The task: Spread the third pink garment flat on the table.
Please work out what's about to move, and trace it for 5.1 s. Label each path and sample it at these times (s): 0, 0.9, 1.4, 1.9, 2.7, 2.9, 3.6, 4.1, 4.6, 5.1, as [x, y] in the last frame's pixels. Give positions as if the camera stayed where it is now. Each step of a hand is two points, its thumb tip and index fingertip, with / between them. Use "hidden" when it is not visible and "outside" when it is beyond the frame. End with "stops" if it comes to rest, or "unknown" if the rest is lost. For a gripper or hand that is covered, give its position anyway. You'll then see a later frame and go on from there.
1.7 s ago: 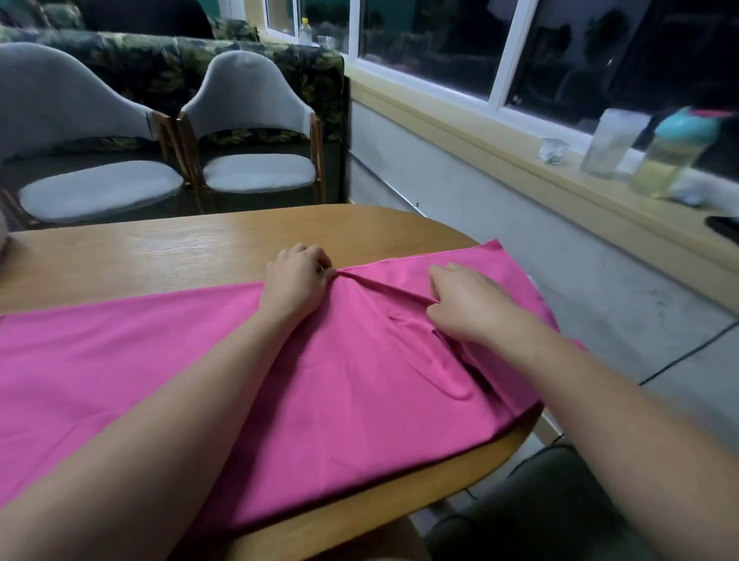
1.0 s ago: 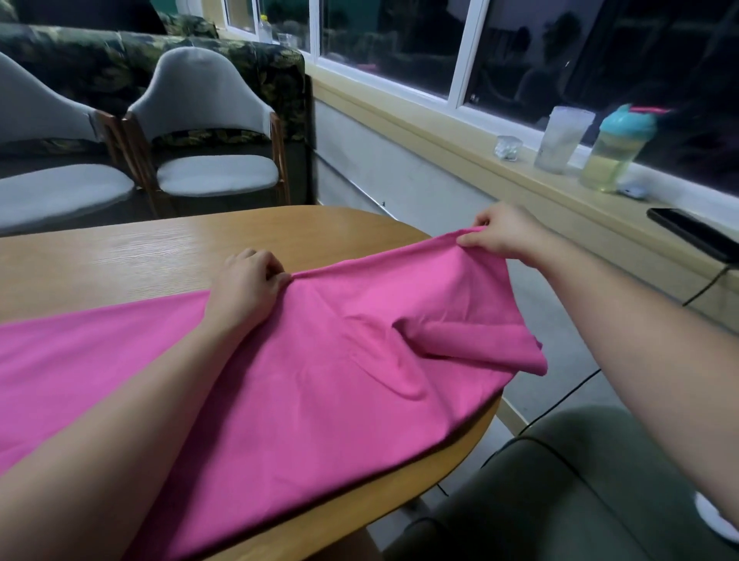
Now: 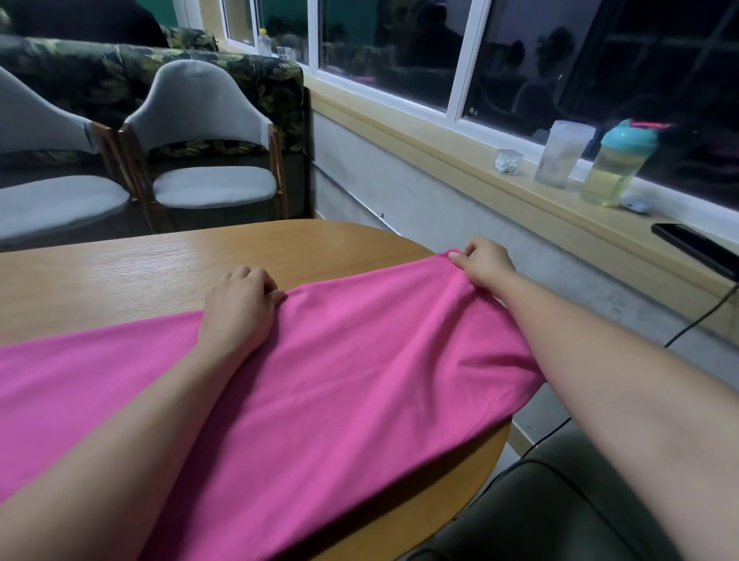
pink garment with white label: [254, 411] [250, 414] [244, 393] [243, 379] [253, 380] [258, 377] [258, 378] [254, 382] [239, 361] [269, 397]
left hand: [280, 290]/[269, 294] [280, 290]/[269, 293] [268, 274]/[258, 277] [264, 269]/[254, 271] [272, 269]/[267, 272] [273, 273]/[268, 276] [278, 279]/[275, 277] [279, 279]/[275, 276] [345, 287]/[328, 267] [291, 300]/[278, 273]
right hand: [452, 254]/[465, 263] [532, 322]/[544, 340] [513, 302]/[523, 318] [375, 274]/[380, 260] [311, 296]/[310, 268] [352, 282]/[352, 258] [422, 255]/[437, 248] [304, 283]/[308, 257] [347, 263]/[358, 244] [347, 264]/[356, 245]

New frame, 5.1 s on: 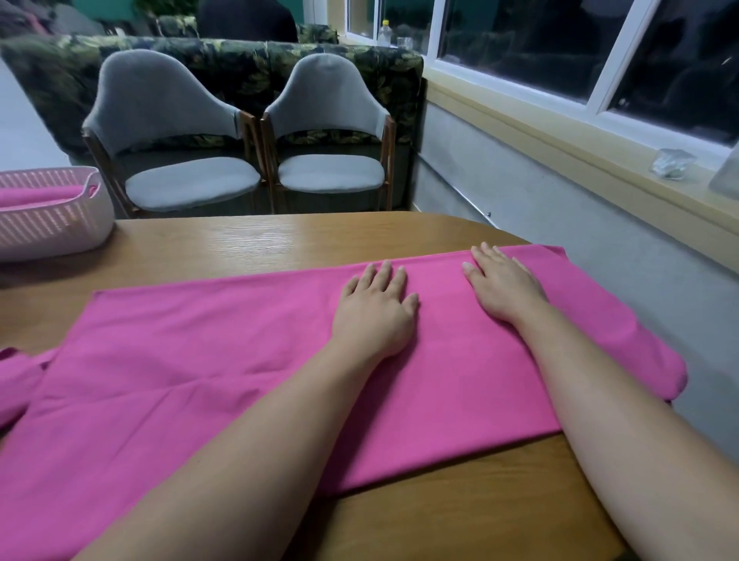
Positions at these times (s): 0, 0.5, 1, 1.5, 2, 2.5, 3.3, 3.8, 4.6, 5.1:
pink garment with white label: [375, 382] [353, 372] [362, 362] [364, 360] [371, 357] [371, 354] [372, 355] [373, 355] [344, 353] [343, 353]
left hand: [413, 292]/[400, 264] [364, 296]/[353, 266] [333, 302]/[322, 273] [243, 310]/[236, 279] [160, 315]/[157, 286] [306, 340]/[295, 301] [232, 371]/[224, 328] [107, 390]/[109, 342] [38, 363]/[48, 350] [36, 339]/[30, 313]
right hand: [469, 263]/[477, 245] [415, 265]/[428, 244] [369, 282]/[376, 258] [370, 281]/[376, 259] [369, 282]/[376, 259] [369, 282]/[376, 260] [369, 281]/[375, 259] [369, 280]/[375, 258] [143, 363]/[150, 328] [144, 363]/[148, 331]

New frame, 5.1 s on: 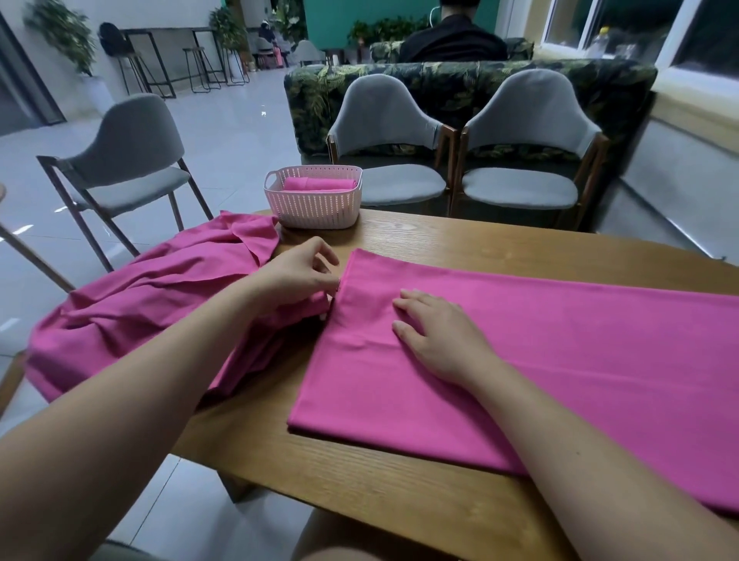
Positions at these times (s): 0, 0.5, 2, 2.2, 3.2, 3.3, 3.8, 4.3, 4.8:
pink garment with white label: [572, 364] [572, 366] [615, 385] [614, 385] [646, 408] [613, 386] [587, 358] [586, 354] [583, 353]
left hand: [338, 286]/[335, 267] [306, 267]/[309, 246] [467, 468]/[490, 444] [440, 458]/[454, 438] [424, 360]/[422, 352] [433, 315]/[429, 309] [428, 295]/[426, 292] [426, 292]/[420, 290] [418, 285]/[405, 281]
right hand: [397, 323]/[396, 299] [398, 320]/[397, 296] [689, 513]/[668, 487] [722, 505]/[715, 494] outside outside [644, 321]/[641, 329] [635, 313]/[637, 321] [631, 312]/[639, 321]

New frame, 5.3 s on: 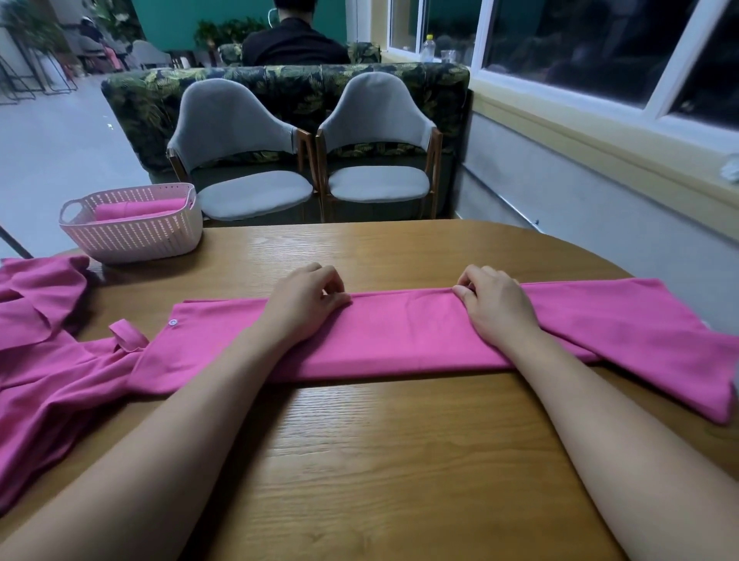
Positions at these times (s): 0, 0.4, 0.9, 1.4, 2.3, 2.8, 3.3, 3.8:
pink garment with white label: [421, 332] [443, 332] [379, 336] [390, 329] [377, 327] stops
left hand: [350, 298]/[339, 295] [453, 292]/[452, 289] [451, 288]/[452, 288] [451, 288]/[452, 288] [453, 289]/[453, 288] [451, 285]/[447, 286] [443, 288]/[444, 286] [453, 286]/[445, 285]
right hand: [455, 287]/[463, 292] [461, 287]/[466, 290] [522, 307]/[518, 300] [621, 339]/[604, 330] [659, 289]/[674, 300] [667, 279]/[679, 287] [449, 318]/[455, 287] [526, 319]/[526, 288]

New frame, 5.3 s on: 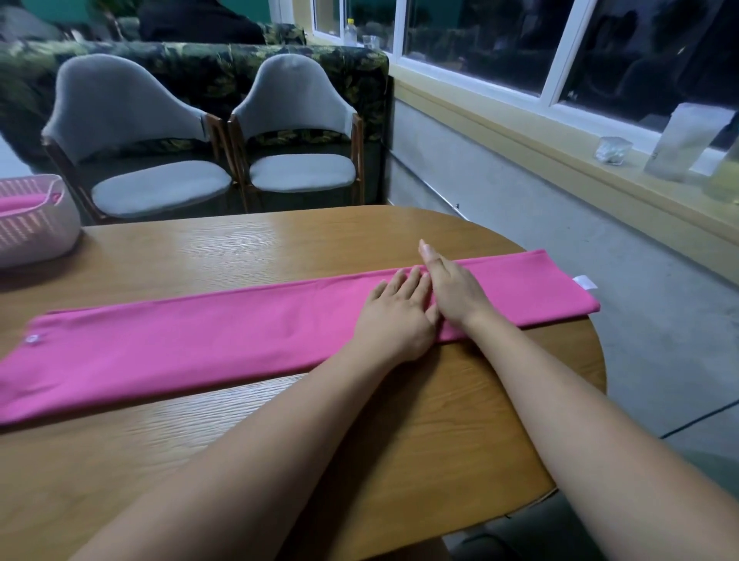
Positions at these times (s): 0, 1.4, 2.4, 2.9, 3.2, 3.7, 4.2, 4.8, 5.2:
pink garment with white label: [329, 322] [331, 320] [342, 320] [371, 277] [354, 275] [334, 272] [280, 260] [267, 270] [263, 261]
left hand: [439, 301]/[428, 268] [234, 320]/[227, 284] [152, 321]/[158, 318] [212, 310]/[215, 305] [208, 314]/[215, 311] [220, 315]/[222, 307] [217, 314]/[220, 302] [257, 355]/[259, 308] [243, 335]/[248, 293]
right hand: [425, 248]/[418, 247] [293, 318]/[290, 283] [291, 336]/[275, 305] [313, 268]/[324, 248] [315, 282]/[313, 254] [313, 283]/[306, 261] [261, 239]/[266, 230] [284, 321]/[288, 290] [277, 301]/[282, 272]

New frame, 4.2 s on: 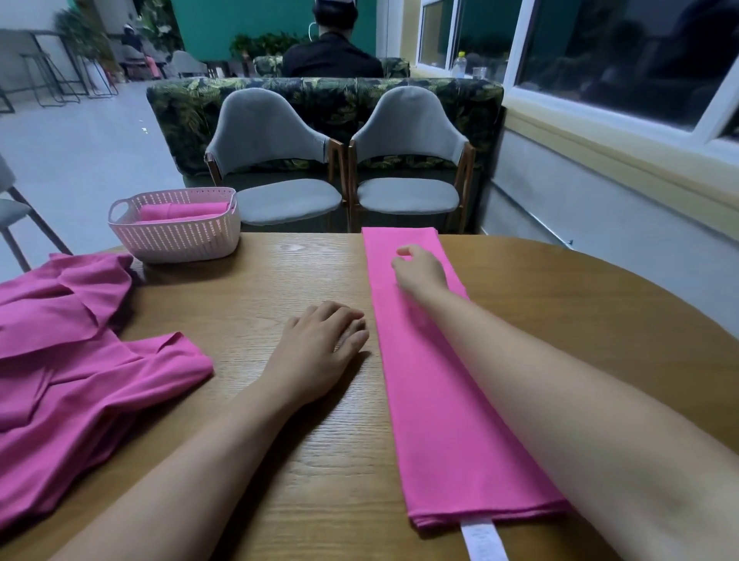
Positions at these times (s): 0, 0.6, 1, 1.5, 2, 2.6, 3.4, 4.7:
pink garment with white label: [410, 283] [415, 295] [407, 284] [404, 268] [406, 268] [409, 268] [411, 271] [409, 279]
left hand: [364, 330]/[362, 317] [406, 378]/[403, 330] [388, 355]/[389, 313] [384, 324]/[383, 297] [417, 417]/[414, 381] [416, 411]/[418, 396] [397, 364]/[394, 365] [390, 355]/[380, 342]
right hand: [397, 261]/[398, 252] [429, 347]/[425, 315] [416, 324]/[416, 296] [411, 301]/[411, 277] [423, 309]/[417, 294] [436, 340]/[434, 340] [470, 408]/[449, 362] [469, 349]/[473, 343]

